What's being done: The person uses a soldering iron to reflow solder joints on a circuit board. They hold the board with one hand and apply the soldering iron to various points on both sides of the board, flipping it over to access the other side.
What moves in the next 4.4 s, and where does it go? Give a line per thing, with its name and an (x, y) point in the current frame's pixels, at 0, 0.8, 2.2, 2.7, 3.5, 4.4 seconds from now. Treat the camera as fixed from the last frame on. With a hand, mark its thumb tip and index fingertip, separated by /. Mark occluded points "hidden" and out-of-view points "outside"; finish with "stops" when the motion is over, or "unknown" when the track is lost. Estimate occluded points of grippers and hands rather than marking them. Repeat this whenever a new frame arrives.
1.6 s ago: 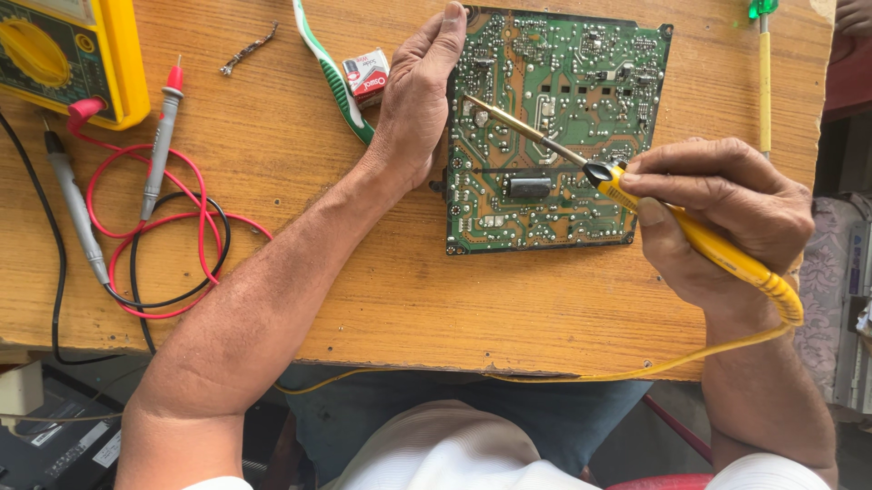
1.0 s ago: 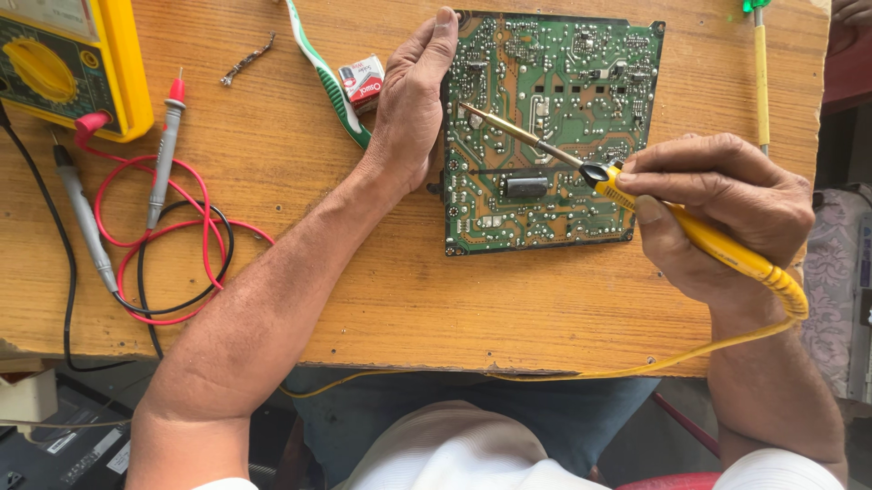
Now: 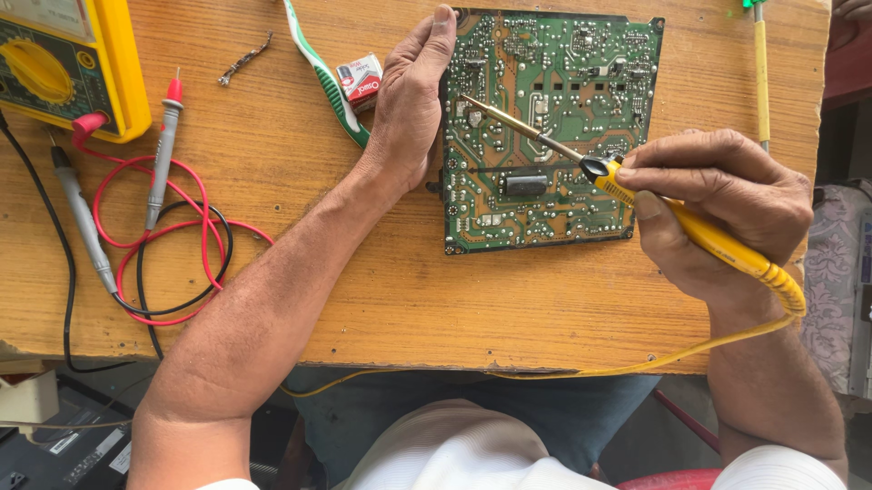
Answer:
yellow soldering iron: (628, 191) (631, 192) (635, 195) (635, 195) (651, 197) (643, 205)
left hand: (441, 23)/(481, 23) (443, 24)/(483, 18) (446, 28)/(468, 57) (446, 23)/(478, 21) stops
right hand: (642, 188)/(632, 173) (636, 187)/(631, 177) (647, 180)/(642, 181) (645, 185)/(643, 178) (663, 185)/(657, 177) (655, 197)/(645, 183)

